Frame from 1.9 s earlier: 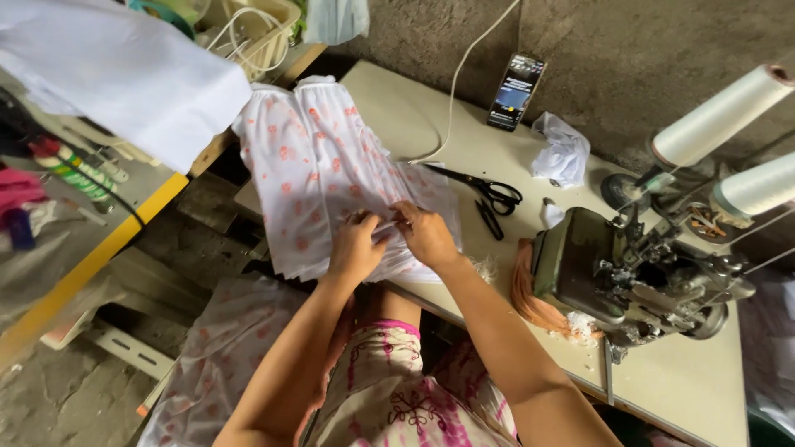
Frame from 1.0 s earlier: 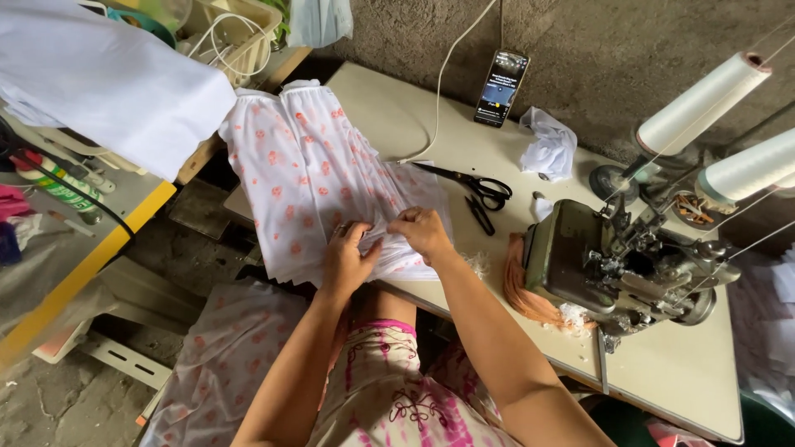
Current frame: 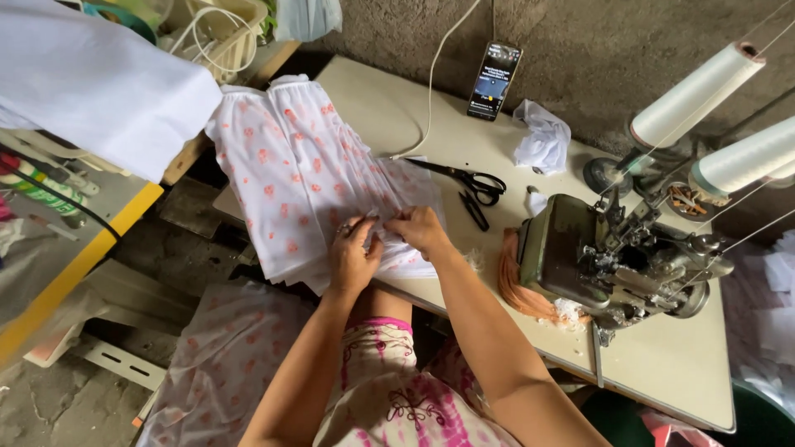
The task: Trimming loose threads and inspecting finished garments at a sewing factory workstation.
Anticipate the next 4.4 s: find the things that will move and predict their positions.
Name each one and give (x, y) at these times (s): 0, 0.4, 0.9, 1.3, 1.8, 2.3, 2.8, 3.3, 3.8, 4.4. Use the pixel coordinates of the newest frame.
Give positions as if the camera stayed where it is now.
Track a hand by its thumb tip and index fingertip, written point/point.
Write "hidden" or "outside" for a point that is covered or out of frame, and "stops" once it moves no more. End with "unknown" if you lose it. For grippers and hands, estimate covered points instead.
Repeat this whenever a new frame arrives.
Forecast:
left hand: (374, 233)/(377, 218) (358, 222)/(358, 219) (375, 236)/(371, 221) (353, 229)/(360, 227) (355, 225)/(354, 224) (360, 224)/(359, 224) (373, 232)/(372, 223) (382, 226)/(382, 223) (386, 233)/(390, 227) (371, 220)/(378, 223)

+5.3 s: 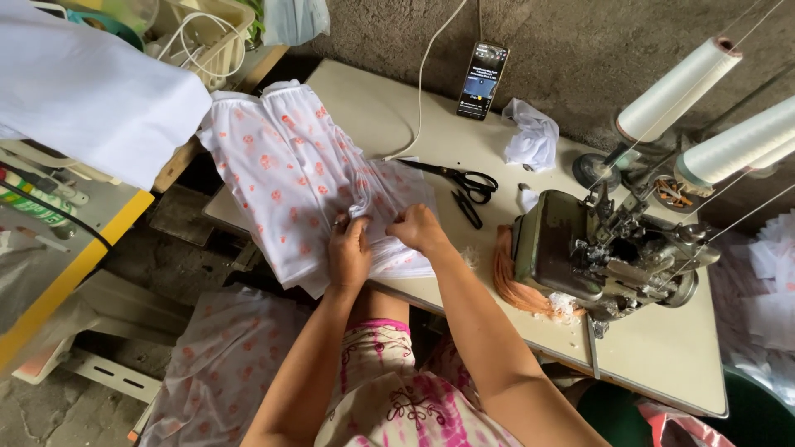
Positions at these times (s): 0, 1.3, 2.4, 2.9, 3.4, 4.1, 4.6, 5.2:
bunch of white shorts with orange print: (302, 180) (271, 155) (272, 127) (285, 161) (256, 26) (326, 185) (294, 142) (284, 136)
left hand: (362, 228)/(369, 222) (346, 193)/(350, 185) (203, 174)/(186, 123) (304, 298)/(297, 294) (119, 42)/(90, 34) (161, 67)/outside (240, 237)/(246, 220) (370, 231)/(368, 235)
right hand: (386, 234)/(395, 237) (375, 208)/(371, 205) (342, 82)/(337, 51) unknown

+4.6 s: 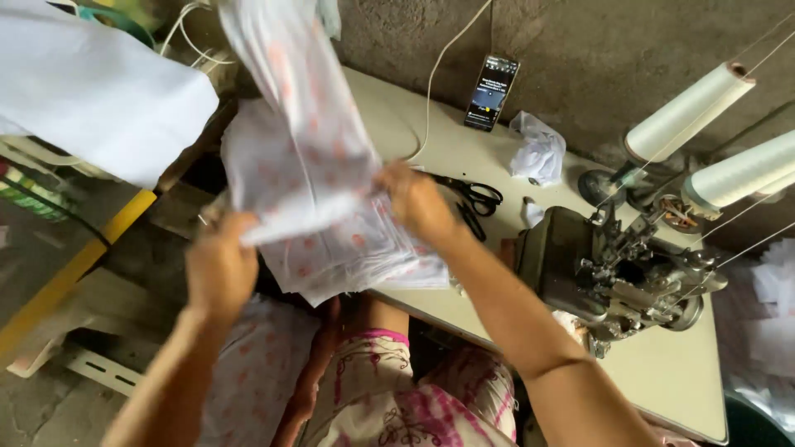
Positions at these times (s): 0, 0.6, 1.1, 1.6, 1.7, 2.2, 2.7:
left hand: (246, 237)/(253, 220) (375, 236)/(373, 239) (368, 241)/(372, 229) (356, 229)/(355, 227) (358, 234)/(361, 236) (377, 239)/(373, 237) (367, 234)/(365, 231)
right hand: (390, 191)/(377, 188) (392, 226)/(385, 214) (387, 252)/(394, 248) (384, 237)/(404, 241) (382, 242)/(400, 245) (394, 242)/(396, 243) (387, 232)/(397, 222)

